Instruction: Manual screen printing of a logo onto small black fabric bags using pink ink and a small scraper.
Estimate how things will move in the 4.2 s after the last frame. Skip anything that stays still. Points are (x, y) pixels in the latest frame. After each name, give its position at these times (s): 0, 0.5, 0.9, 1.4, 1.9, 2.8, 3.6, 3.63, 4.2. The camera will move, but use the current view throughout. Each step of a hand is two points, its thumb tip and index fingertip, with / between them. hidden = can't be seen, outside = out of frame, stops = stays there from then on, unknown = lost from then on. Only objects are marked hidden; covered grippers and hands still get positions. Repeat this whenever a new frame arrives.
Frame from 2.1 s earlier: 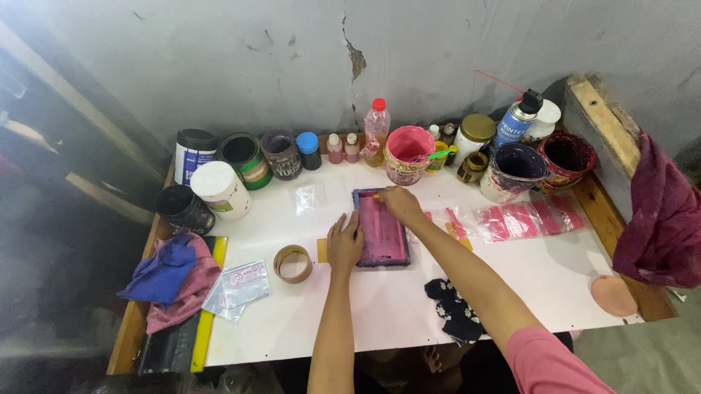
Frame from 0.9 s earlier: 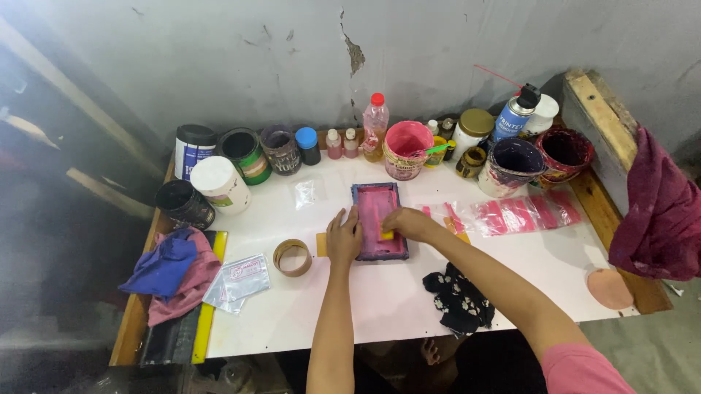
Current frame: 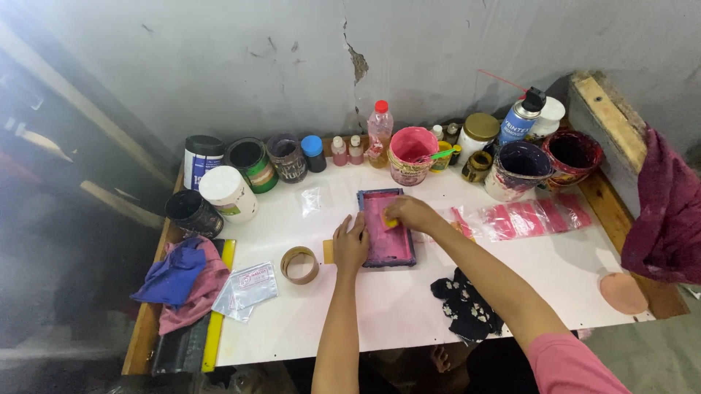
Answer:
small yellow scraper: (391, 221) (390, 204) (376, 197) (381, 237) (383, 209) (388, 242) (386, 210) (384, 209) hidden
right hand: (393, 216)/(384, 220) (390, 207)/(383, 207) (378, 201)/(380, 201) (386, 238)/(381, 239) (387, 212)/(380, 213) (397, 245)/(389, 244) (384, 217)/(393, 217) (384, 217)/(391, 218) (380, 207)/(389, 211)

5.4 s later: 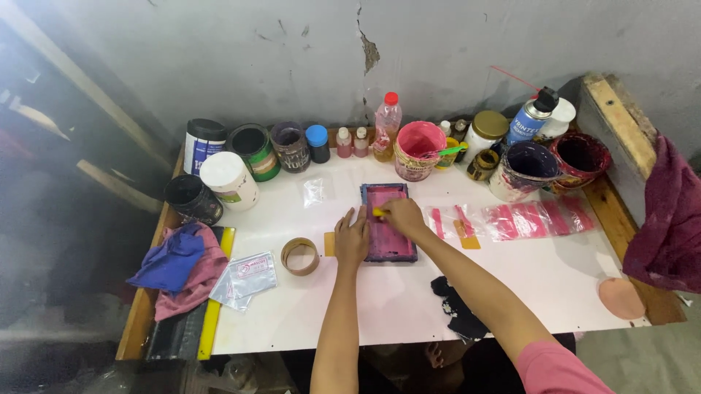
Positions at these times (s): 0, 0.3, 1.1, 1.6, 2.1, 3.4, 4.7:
small yellow scraper: (379, 212) (381, 227) (376, 196) (380, 229) (385, 193) (387, 203) hidden
right hand: (384, 216)/(380, 212) (383, 231)/(382, 226) (380, 199)/(375, 197) (382, 229)/(376, 226) (392, 195)/(385, 196) (394, 203)/(389, 203) (372, 221)/(377, 223)

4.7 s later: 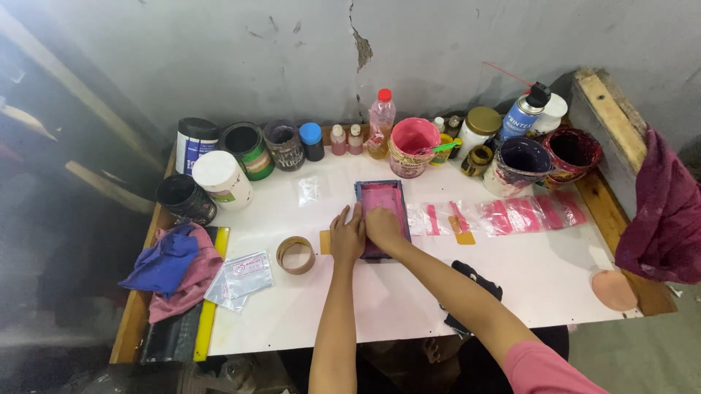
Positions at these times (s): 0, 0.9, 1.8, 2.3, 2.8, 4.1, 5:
small yellow scraper: hidden hidden (376, 228) (383, 203) (381, 204) (388, 246) (378, 242)
right hand: (367, 218)/(372, 220) (367, 200)/(375, 202) (377, 230)/(374, 228) (389, 208)/(384, 210) (385, 204)/(377, 203) (394, 247)/(386, 248) (383, 245)/(375, 246)

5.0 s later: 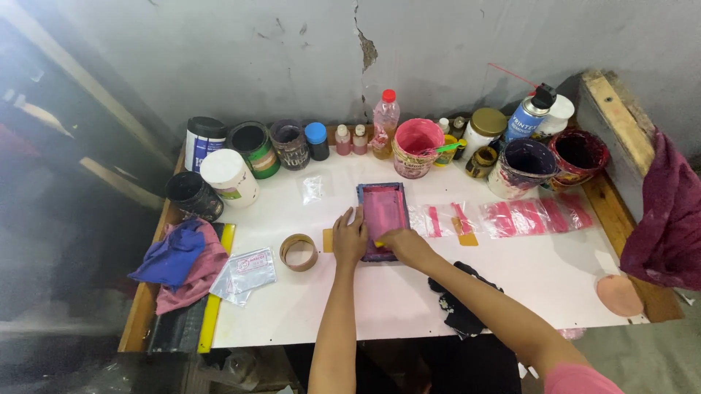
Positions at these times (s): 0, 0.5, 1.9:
small yellow scraper: (380, 243) (371, 191) (388, 246)
right hand: (384, 245)/(377, 247) (376, 191)/(367, 191) (391, 245)/(382, 244)

